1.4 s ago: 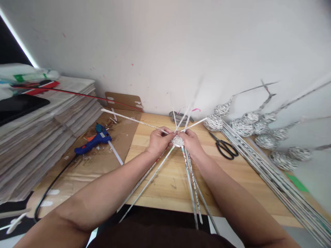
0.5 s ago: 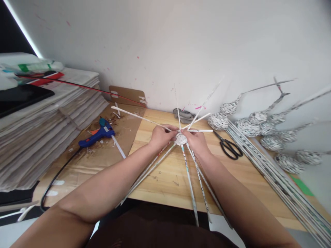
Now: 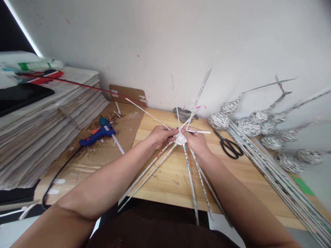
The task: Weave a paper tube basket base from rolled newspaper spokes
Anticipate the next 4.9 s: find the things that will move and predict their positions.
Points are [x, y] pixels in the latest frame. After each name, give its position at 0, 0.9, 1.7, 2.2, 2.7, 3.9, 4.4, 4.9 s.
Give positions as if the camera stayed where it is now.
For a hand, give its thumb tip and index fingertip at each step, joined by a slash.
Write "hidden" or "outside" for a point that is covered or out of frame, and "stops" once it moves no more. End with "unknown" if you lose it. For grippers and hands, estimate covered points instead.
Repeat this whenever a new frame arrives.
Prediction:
woven newspaper basket base with spokes: [180, 139] [179, 140] [178, 135] [174, 124] [173, 124] [179, 135] [198, 130] [186, 139]
left hand: [180, 133]/[178, 132] [181, 131]/[178, 131] [180, 127]/[174, 128] [171, 120]/[168, 121] [171, 120]/[168, 121] [181, 126]/[176, 128] [189, 138]/[191, 129] [184, 134]/[180, 133]
right hand: [180, 130]/[178, 130] [179, 130]/[182, 133] [188, 122]/[183, 125] [185, 128]/[177, 129] [180, 130]/[177, 131] [180, 126]/[181, 129] [196, 122]/[198, 126] [183, 131]/[187, 134]

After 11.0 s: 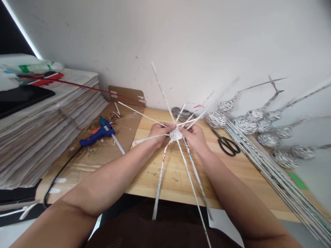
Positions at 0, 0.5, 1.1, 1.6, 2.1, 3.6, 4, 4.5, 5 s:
woven newspaper basket base with spokes: [176, 134] [176, 137] [175, 134] [175, 136] [175, 134] [178, 129] [177, 126] [177, 129] [180, 135]
left hand: [179, 126]/[174, 128] [179, 129]/[174, 129] [176, 127]/[172, 128] [178, 129]/[173, 129] [177, 127]/[171, 128] [177, 124]/[172, 126] [174, 122]/[171, 123] [174, 125]/[172, 123] [177, 130]/[174, 130]
right hand: [179, 127]/[179, 129] [178, 128]/[179, 130] [180, 125]/[179, 123] [180, 127]/[180, 126] [183, 121]/[182, 125] [181, 123]/[176, 123] [174, 132]/[173, 130] [181, 134]/[177, 131] [182, 122]/[177, 125]

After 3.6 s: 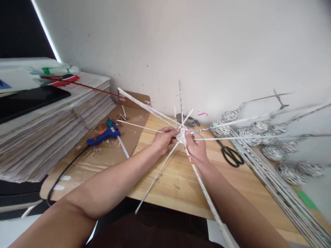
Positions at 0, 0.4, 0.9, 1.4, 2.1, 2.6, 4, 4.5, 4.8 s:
woven newspaper basket base with spokes: [183, 135] [181, 133] [181, 135] [184, 141] [184, 143] [180, 140] [182, 143] [186, 139] [182, 142]
left hand: [182, 130]/[177, 132] [178, 128]/[176, 129] [179, 131]/[177, 130] [181, 136]/[178, 136] [182, 136]/[180, 136] [180, 133]/[177, 134] [182, 137]/[180, 136] stops
right hand: [186, 130]/[181, 129] [178, 138]/[177, 136] [186, 140]/[182, 137] [187, 129]/[181, 131] [186, 131]/[187, 135] [180, 133]/[181, 135] [181, 133]/[182, 135] [187, 130]/[187, 133] [182, 133]/[183, 136]

